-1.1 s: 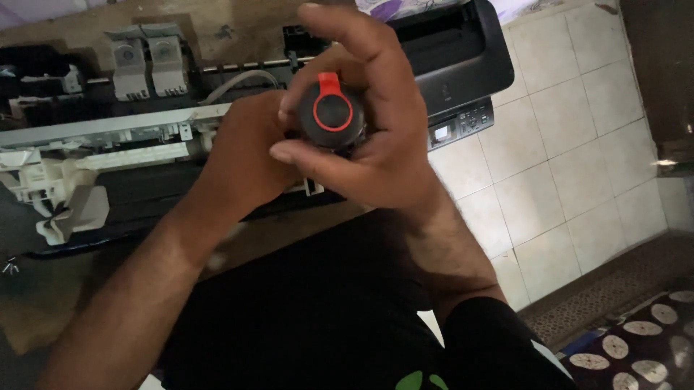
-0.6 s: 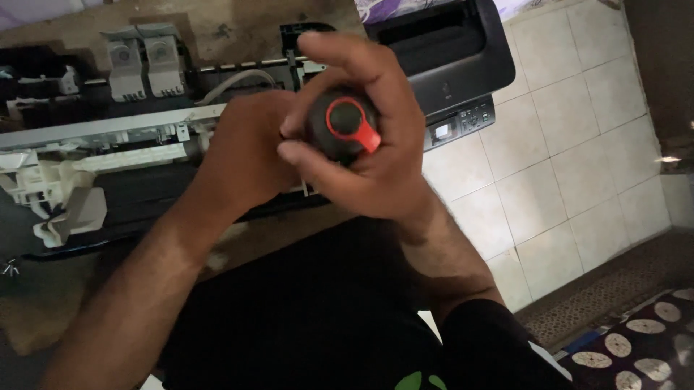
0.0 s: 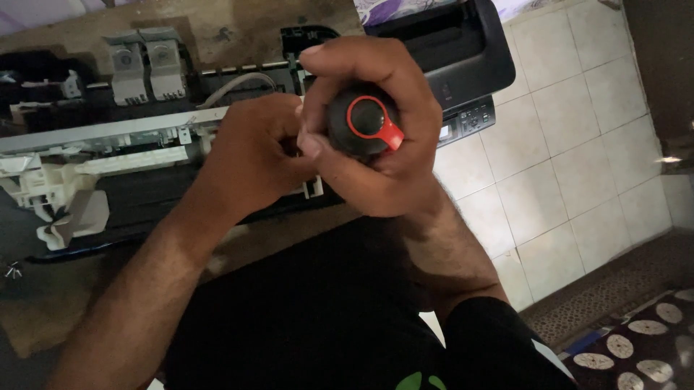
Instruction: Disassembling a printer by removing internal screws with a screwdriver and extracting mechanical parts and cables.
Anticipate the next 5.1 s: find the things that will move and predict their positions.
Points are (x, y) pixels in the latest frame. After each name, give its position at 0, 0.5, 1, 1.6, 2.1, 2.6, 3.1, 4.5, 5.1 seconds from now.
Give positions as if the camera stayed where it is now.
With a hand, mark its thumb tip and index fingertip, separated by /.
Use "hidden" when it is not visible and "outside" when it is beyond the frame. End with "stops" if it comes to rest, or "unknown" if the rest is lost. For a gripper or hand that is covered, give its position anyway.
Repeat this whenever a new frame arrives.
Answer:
black screwdriver with red cap ring: (361, 120) (389, 110) (437, 112) (488, 147) (488, 157) (451, 136) (471, 133) (368, 118) (348, 116)
small metal screw: hidden hidden hidden (336, 146) (10, 244) hidden hidden hidden hidden
left hand: (329, 146)/(306, 158) (347, 157)/(329, 154) (345, 187)/(336, 141) (344, 157)/(333, 149) (10, 260)/(9, 236) (54, 246)/(38, 245) (9, 271)/(3, 265) (329, 152)/(324, 161) (300, 161)/(292, 168)
right hand: (301, 128)/(313, 61) (317, 122)/(340, 40) (356, 125)/(398, 27) (480, 164)/(485, 90) (549, 184)/(523, 162) (535, 217)/(498, 167) (557, 146)/(521, 104) (309, 131)/(328, 81) (293, 125)/(308, 86)

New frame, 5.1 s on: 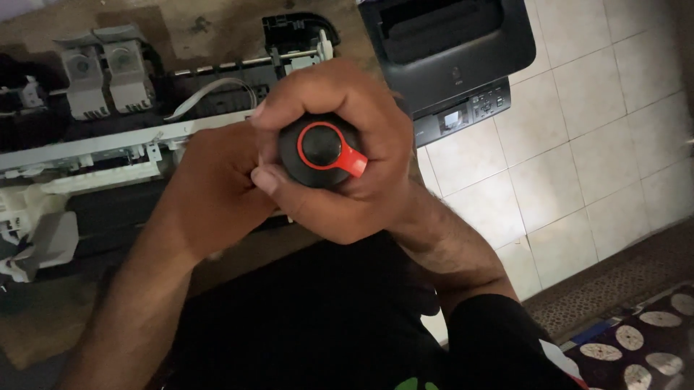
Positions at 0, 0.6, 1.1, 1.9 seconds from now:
black screwdriver with red cap ring: (320, 151) (316, 150) (296, 145) (334, 156)
left hand: (283, 176)/(274, 184) (285, 176)/(276, 189) (275, 176)/(258, 176) (297, 170)/(302, 177)
right hand: (255, 161)/(265, 121) (253, 159)/(264, 120) (234, 154)/(245, 112) (320, 194)/(256, 143)

